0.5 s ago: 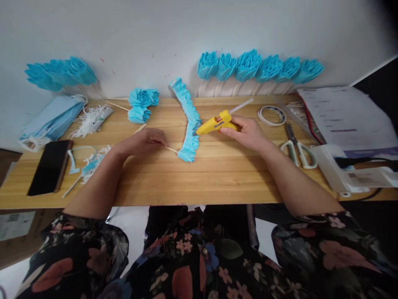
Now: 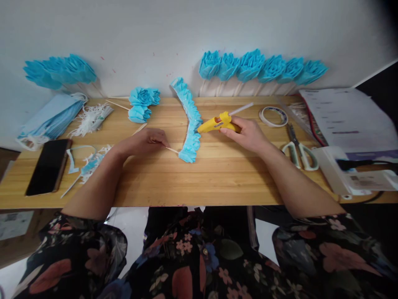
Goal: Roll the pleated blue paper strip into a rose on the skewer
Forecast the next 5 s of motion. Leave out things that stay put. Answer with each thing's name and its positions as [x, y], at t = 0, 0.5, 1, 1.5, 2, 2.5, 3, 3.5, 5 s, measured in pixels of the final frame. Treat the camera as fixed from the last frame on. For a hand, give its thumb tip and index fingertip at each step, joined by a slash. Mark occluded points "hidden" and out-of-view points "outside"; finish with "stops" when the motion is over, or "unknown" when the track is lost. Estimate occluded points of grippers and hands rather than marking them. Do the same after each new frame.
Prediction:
right hand: [217, 130]/[217, 124] [222, 123]/[220, 122] [216, 130]/[214, 125] [220, 126]/[218, 122] [218, 130]/[216, 124] [219, 133]/[217, 129] [218, 132]/[216, 131] [223, 128]/[221, 129] [218, 131]/[221, 133]

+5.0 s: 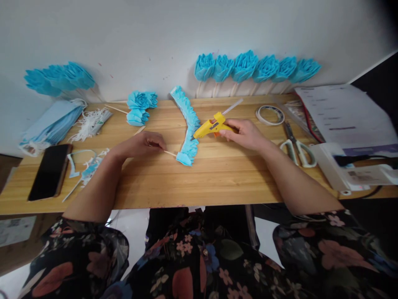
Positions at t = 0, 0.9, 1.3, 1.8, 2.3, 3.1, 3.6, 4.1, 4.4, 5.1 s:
yellow hot glue gun: [213, 126] [214, 123] [214, 123] [217, 121] [213, 125] [213, 124] [215, 121] [212, 125] [216, 118] [213, 126]

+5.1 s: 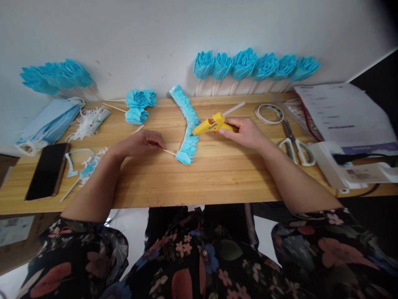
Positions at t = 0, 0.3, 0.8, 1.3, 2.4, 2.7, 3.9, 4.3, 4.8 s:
yellow hot glue gun: [212, 125] [221, 109] [215, 114] [215, 113] [219, 108] [217, 111] [212, 128] [208, 131] [211, 127]
right hand: [215, 132]/[216, 130] [222, 116]/[223, 121] [217, 122]/[218, 123] [217, 121]/[218, 123] [220, 116]/[220, 122] [219, 119]/[220, 121] [214, 133]/[214, 133] [210, 136]/[212, 136] [215, 131]/[215, 134]

